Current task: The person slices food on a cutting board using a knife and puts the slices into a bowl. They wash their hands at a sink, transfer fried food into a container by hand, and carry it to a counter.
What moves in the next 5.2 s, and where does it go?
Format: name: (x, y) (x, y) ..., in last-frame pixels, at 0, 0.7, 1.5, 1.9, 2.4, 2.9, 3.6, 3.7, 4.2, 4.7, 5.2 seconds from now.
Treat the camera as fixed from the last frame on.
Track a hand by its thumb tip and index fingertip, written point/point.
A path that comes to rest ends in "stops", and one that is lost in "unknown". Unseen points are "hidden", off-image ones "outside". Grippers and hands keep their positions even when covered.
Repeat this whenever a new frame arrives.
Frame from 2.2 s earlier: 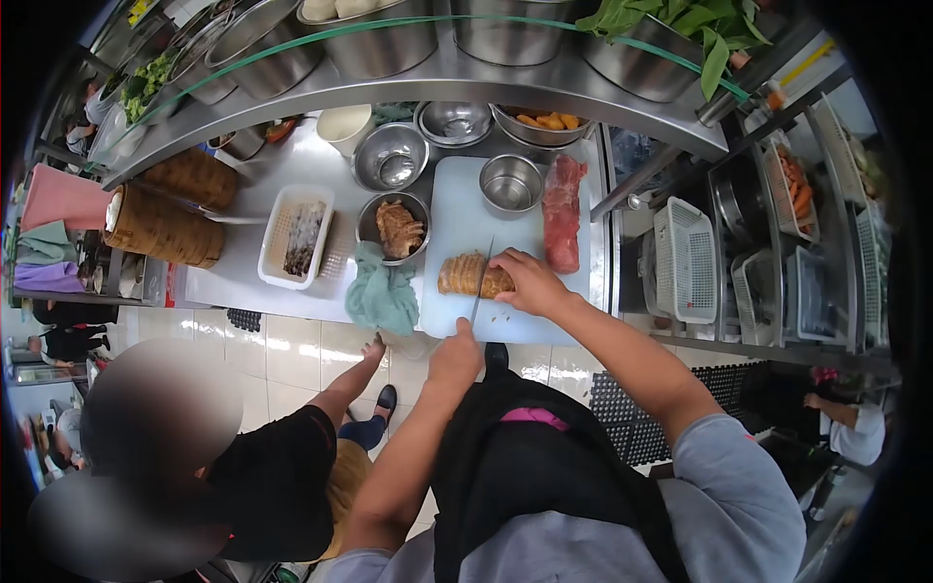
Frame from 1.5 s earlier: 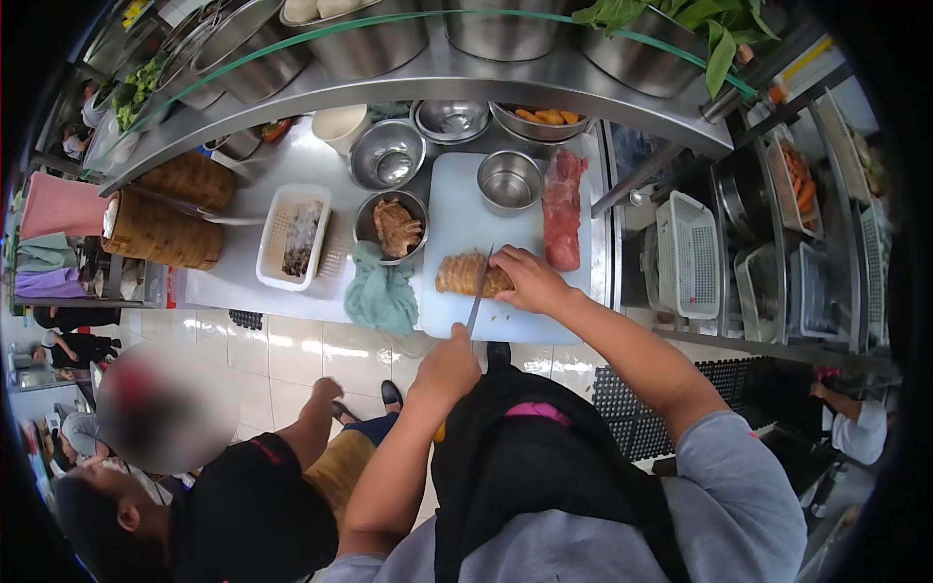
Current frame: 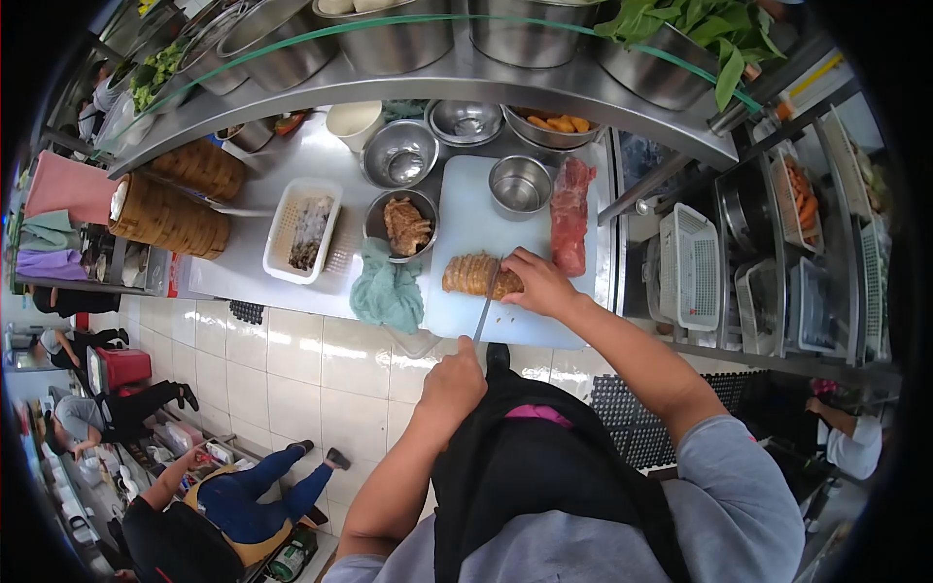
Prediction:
yellow-handled kitchen knife: (480, 326) (484, 319) (485, 328) (493, 312) (489, 321) (486, 313) (497, 313) (496, 310) (491, 325) stops
left hand: (471, 357)/(462, 351) (475, 352)/(468, 337) (474, 362)/(467, 354) (483, 350)/(476, 336) (479, 354)/(472, 340) (478, 347)/(469, 340) (486, 351)/(480, 339) (486, 344)/(479, 331) (480, 361)/(473, 343) stops

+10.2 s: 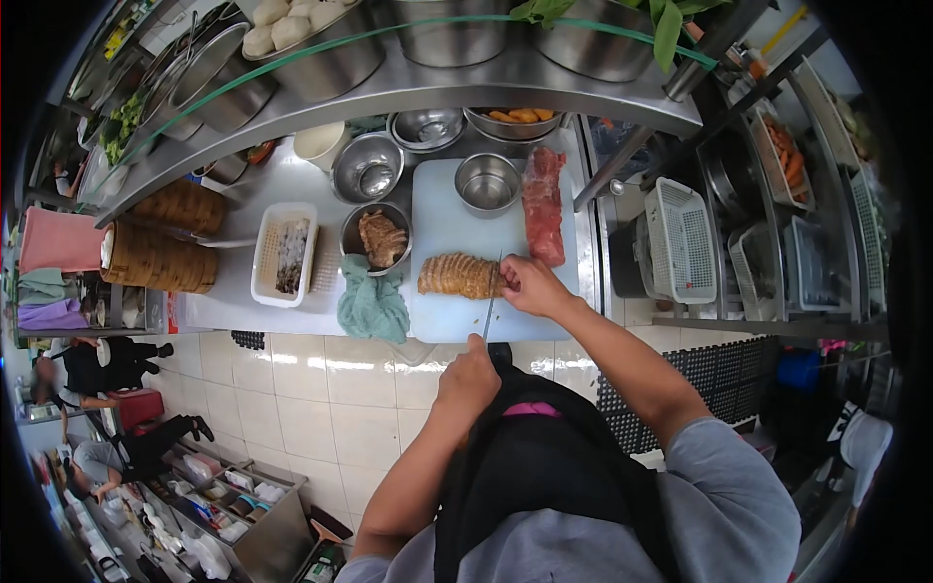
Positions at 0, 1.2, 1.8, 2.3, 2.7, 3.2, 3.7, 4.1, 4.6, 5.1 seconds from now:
yellow-handled kitchen knife: (487, 324) (488, 332) (490, 354) (489, 358) (498, 364) (500, 352) (496, 346) (421, 376) (286, 424) (274, 281)
left hand: (479, 361)/(471, 348) (478, 366)/(470, 349) (475, 363)/(464, 341) (472, 365)/(462, 346) (475, 378)/(466, 358) (482, 369)/(472, 352) (478, 370)/(470, 350) (433, 387)/(422, 379) (382, 394)/(372, 387) (382, 335)/(372, 328)
right hand: (506, 287)/(507, 271) (505, 287)/(507, 272) (505, 286)/(506, 272) (508, 290)/(510, 279) (508, 289)/(511, 279) (509, 290)/(512, 280) (507, 289)/(511, 280) (511, 293)/(508, 272) (503, 297)/(448, 261) (509, 291)/(423, 282)

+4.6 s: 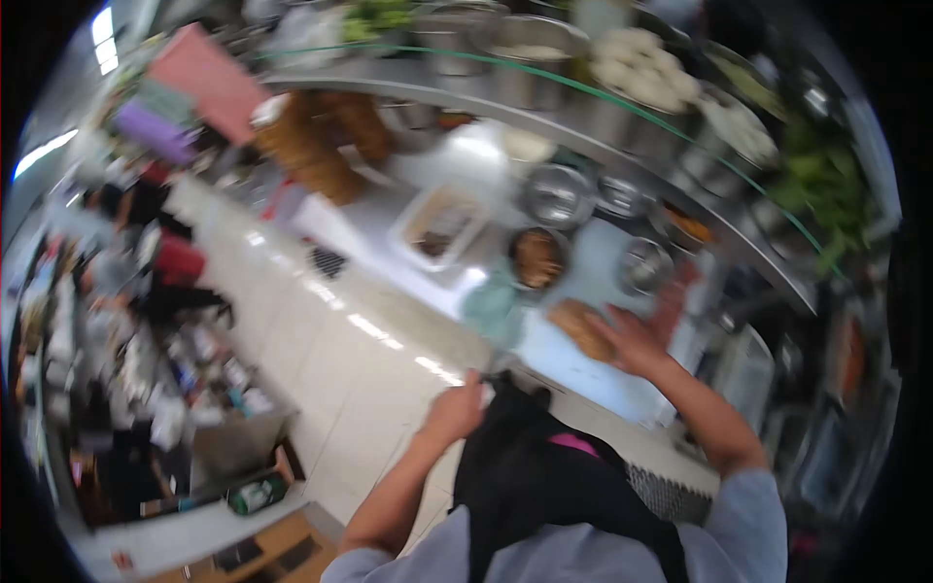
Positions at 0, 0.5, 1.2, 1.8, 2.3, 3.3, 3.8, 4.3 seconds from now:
yellow-handled kitchen knife: (485, 379) (526, 314) (569, 284) (536, 312) stops
browned cooked meat piece: (582, 328) (584, 332) (585, 331) (586, 330) (584, 337) (567, 281) (539, 247) (541, 256)
left hand: (481, 388)/(473, 378) (509, 341)/(504, 330) (540, 313)/(539, 292) (564, 316)/(567, 299) (582, 323)/(572, 310) (569, 286)/(563, 253) (521, 246)/(520, 219) (517, 237)/(521, 208)
right hand: (613, 362)/(593, 312) (620, 360)/(564, 317) (623, 359)/(569, 314) (619, 364)/(622, 318) (598, 363)/(615, 322) (573, 301)/(580, 259) (569, 255)/(572, 226) (562, 274)/(565, 272)

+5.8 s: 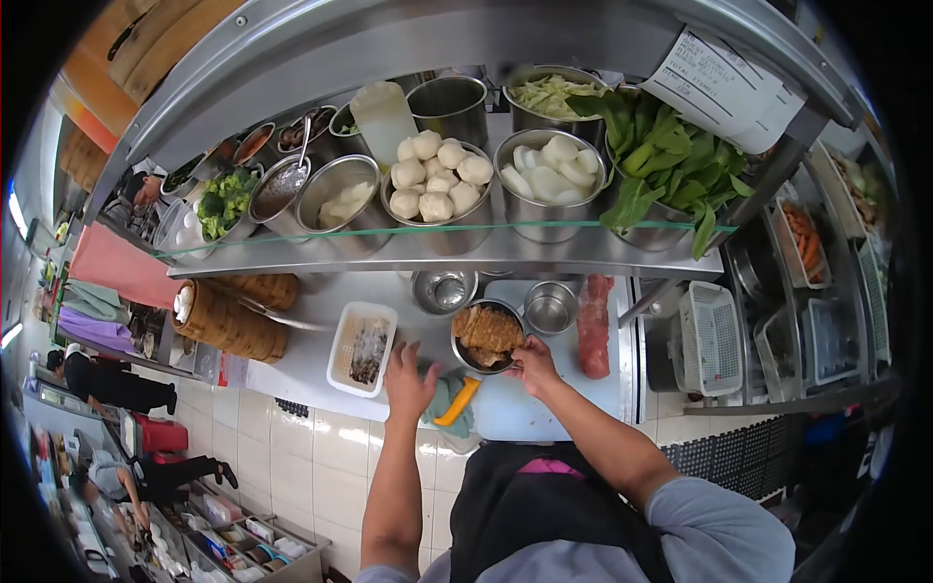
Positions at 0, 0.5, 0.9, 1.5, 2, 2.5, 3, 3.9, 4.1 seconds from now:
browned cooked meat piece: (487, 328) (522, 347) (520, 352) (521, 359) (533, 376) (526, 379) (523, 383) (550, 382) (554, 375)
steel bowl of cooked meat slices: (487, 337) (513, 351) (515, 358) (517, 367) (527, 383) (521, 387) (518, 390) (544, 389) (550, 382)
left hand: (428, 366)/(417, 341) (516, 374)/(510, 332) (523, 384)/(505, 347) (496, 408)/(495, 381) (521, 422)/(507, 406) (518, 424)/(501, 412) (515, 426)/(497, 413) (535, 421)/(524, 405) (526, 407)/(527, 392)
right hand: (511, 351)/(519, 345) (532, 365)/(544, 364) (539, 371)/(552, 371) (546, 375)/(556, 372) (561, 388)/(571, 385) (593, 384)/(588, 384) (600, 391)/(599, 391) (596, 394)/(597, 393) (612, 401)/(613, 397)

